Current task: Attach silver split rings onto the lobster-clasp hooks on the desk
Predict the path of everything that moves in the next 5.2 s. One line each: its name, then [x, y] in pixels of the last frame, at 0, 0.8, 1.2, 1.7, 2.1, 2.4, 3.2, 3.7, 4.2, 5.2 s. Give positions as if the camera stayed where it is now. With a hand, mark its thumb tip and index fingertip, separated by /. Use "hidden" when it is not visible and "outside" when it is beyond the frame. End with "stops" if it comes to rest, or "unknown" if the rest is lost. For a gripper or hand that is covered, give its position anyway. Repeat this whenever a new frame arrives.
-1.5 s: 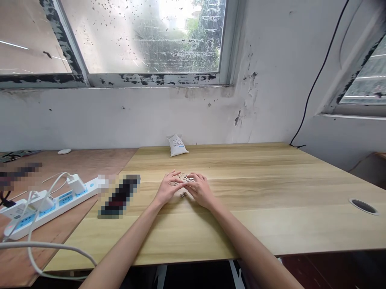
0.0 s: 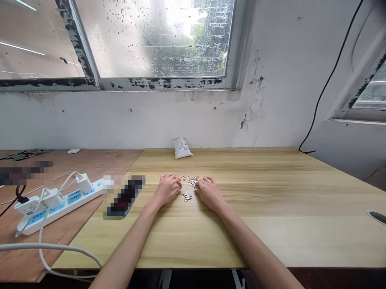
silver split ring: hidden hidden hidden [185, 187] [189, 187] [189, 187] [190, 187] [192, 187] [191, 188] [193, 192]
left hand: [180, 186]/[181, 188] [185, 189]/[187, 188] [185, 187]/[186, 189] [185, 188]/[185, 189] [190, 187]/[190, 188] [192, 188]/[191, 188] [190, 188]/[190, 188] [193, 189]/[193, 190] [194, 190]/[194, 187] [197, 195]/[195, 194]

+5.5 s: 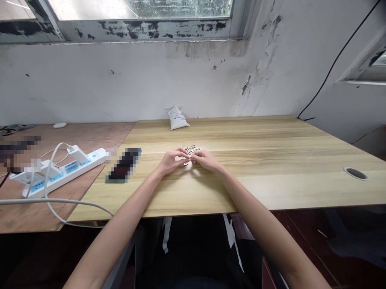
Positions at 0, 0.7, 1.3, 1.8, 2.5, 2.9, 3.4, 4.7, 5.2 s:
left hand: [190, 160]/[191, 159] [183, 156]/[185, 160] [182, 154]/[181, 155] [182, 155]/[182, 156] [184, 158]/[183, 159] [184, 158]/[184, 160] [184, 158]/[184, 160] [185, 159]/[185, 160] [187, 156]/[186, 156]
right hand: [191, 158]/[194, 163] [193, 151]/[193, 156] [194, 158]/[192, 157] [194, 158]/[195, 160] [194, 158]/[195, 163] [194, 160]/[195, 163] [194, 160]/[195, 163] [190, 157]/[191, 157] [188, 156]/[186, 158]

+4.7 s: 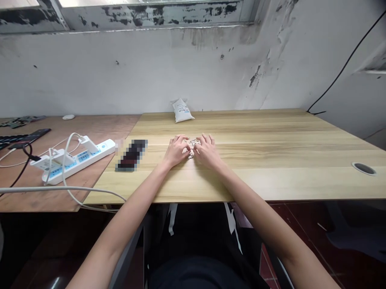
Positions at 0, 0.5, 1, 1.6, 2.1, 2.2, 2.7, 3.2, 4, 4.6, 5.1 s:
right hand: [195, 149]/[195, 150] [193, 148]/[191, 150] [191, 148]/[189, 148] [200, 148]/[199, 153] [195, 144]/[195, 146] [194, 144]/[195, 148] [195, 149]/[196, 150] [197, 138]/[196, 137] [191, 146]/[189, 150] [190, 146]/[190, 149] [200, 146]/[199, 147]

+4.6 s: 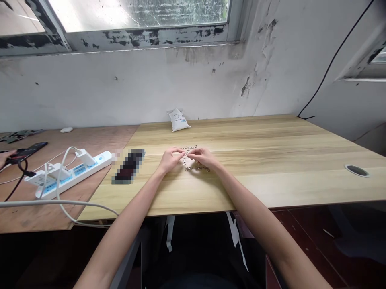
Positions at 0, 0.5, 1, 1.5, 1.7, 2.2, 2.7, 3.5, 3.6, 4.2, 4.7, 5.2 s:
right hand: [187, 155]/[187, 158] [197, 155]/[196, 155] [209, 166]/[209, 171] [209, 163]/[208, 167] [214, 164]/[210, 167] [209, 164]/[209, 165] [211, 161]/[210, 166] [195, 155]/[195, 156] stops

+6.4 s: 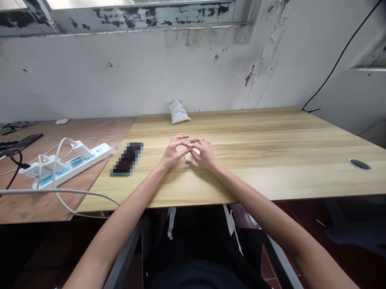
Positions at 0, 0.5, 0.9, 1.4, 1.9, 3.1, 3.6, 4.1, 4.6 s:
right hand: [190, 149]/[187, 149] [188, 150]/[186, 151] [194, 147]/[193, 150] [194, 149]/[193, 152] [194, 148]/[192, 151] [196, 147]/[195, 150] [204, 144]/[202, 146] [196, 147]/[196, 149] [198, 141]/[198, 143]

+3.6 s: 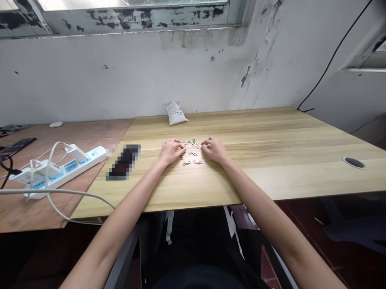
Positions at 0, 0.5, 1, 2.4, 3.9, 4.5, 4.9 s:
left hand: [185, 149]/[184, 150] [186, 148]/[185, 151] [191, 148]/[191, 151] [187, 147]/[185, 147] [184, 153]/[186, 147] [188, 156]/[190, 154] [190, 154]/[190, 154]
right hand: [202, 145]/[201, 147] [195, 148]/[194, 151] [196, 142]/[196, 144] [190, 145]/[192, 145] [190, 145]/[191, 147] [192, 141]/[193, 143] [195, 144]/[196, 145]

